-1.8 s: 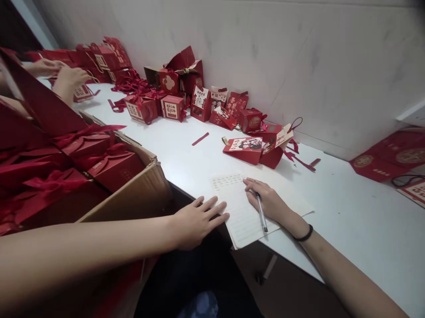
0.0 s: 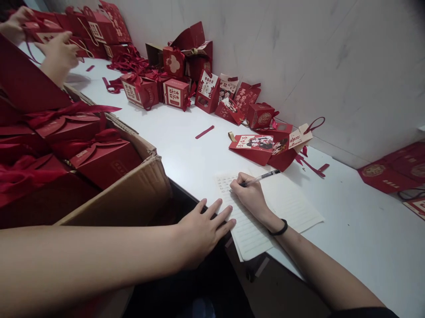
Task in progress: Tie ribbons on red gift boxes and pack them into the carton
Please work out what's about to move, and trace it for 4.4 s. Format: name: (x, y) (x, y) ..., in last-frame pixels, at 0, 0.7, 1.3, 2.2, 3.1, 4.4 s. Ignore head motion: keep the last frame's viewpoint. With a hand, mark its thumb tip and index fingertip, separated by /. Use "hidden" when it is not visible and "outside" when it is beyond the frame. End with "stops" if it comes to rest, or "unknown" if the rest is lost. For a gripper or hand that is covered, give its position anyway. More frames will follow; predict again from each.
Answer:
clear pen with black cap: (262, 178) (262, 178) (268, 199) (264, 153) (236, 177) (228, 180)
red gift box with wedding couple picture and gold handle: (254, 147) (254, 147) (254, 147) (244, 133) (211, 185) (214, 181)
left hand: (201, 252)/(235, 223) (201, 253)/(234, 222) (215, 232)/(232, 221) (217, 170)/(210, 138) (220, 140)/(210, 134) (216, 154)/(234, 133)
right hand: (234, 182)/(242, 189) (235, 182)/(244, 189) (242, 172)/(232, 179) (259, 130)/(251, 124) (226, 156)/(221, 149) (226, 156)/(226, 157)

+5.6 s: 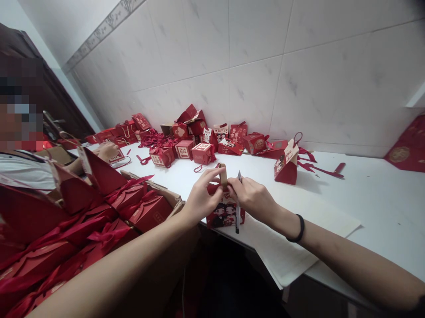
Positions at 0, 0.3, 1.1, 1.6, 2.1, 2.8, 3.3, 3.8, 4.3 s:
left hand: (222, 187)/(229, 170) (223, 187)/(228, 169) (222, 188)/(224, 168) (220, 189)/(224, 168) (221, 190)/(223, 167) (222, 190)/(223, 185) (222, 186)/(227, 187) (222, 187)/(229, 188) (224, 190)/(217, 184)

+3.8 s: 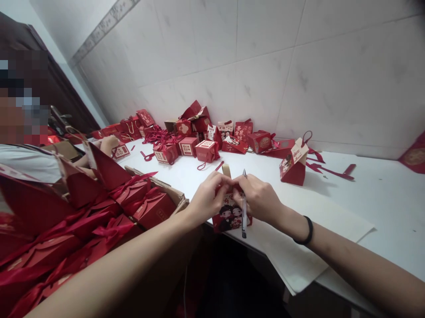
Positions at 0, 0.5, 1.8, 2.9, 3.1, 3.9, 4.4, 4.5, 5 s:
clear pen with black cap: (244, 206) (246, 206) (269, 210) (282, 205) (322, 175) (293, 205) (284, 200) stops
red gift box with wedding couple picture and gold handle: (231, 212) (231, 212) (101, 162) (112, 170) (152, 175) stops
left hand: (227, 186)/(233, 186) (229, 189)/(222, 182) (63, 150)/(64, 151) (131, 168)/(117, 144) (228, 229)/(242, 211) (245, 286)/(269, 249) (250, 286)/(269, 250) (250, 287)/(269, 250) (245, 288)/(270, 251)
right hand: (237, 188)/(234, 187) (233, 189)/(234, 188) (258, 196)/(267, 201) (265, 194)/(273, 196) (282, 171)/(269, 179) (260, 198)/(269, 204) (260, 203)/(273, 211) stops

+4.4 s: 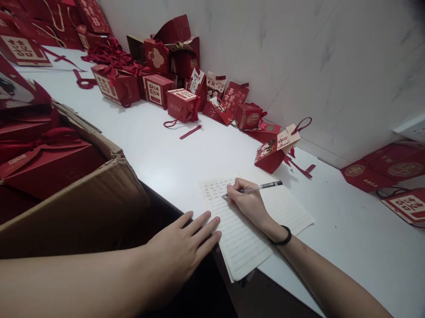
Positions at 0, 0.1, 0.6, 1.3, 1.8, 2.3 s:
left hand: (188, 273)/(220, 236) (188, 273)/(220, 236) (182, 274)/(220, 237) (204, 263)/(222, 237) unknown

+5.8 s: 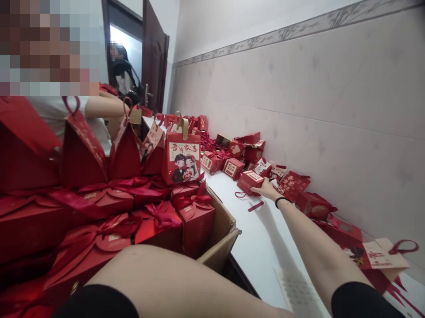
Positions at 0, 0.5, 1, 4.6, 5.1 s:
red cube gift box with ribbon bow and cord loop: (251, 183) (250, 181) (268, 202) (350, 283) (334, 284)
right hand: (251, 189)/(263, 178) (249, 185)/(265, 174) (267, 201)/(276, 175) unknown

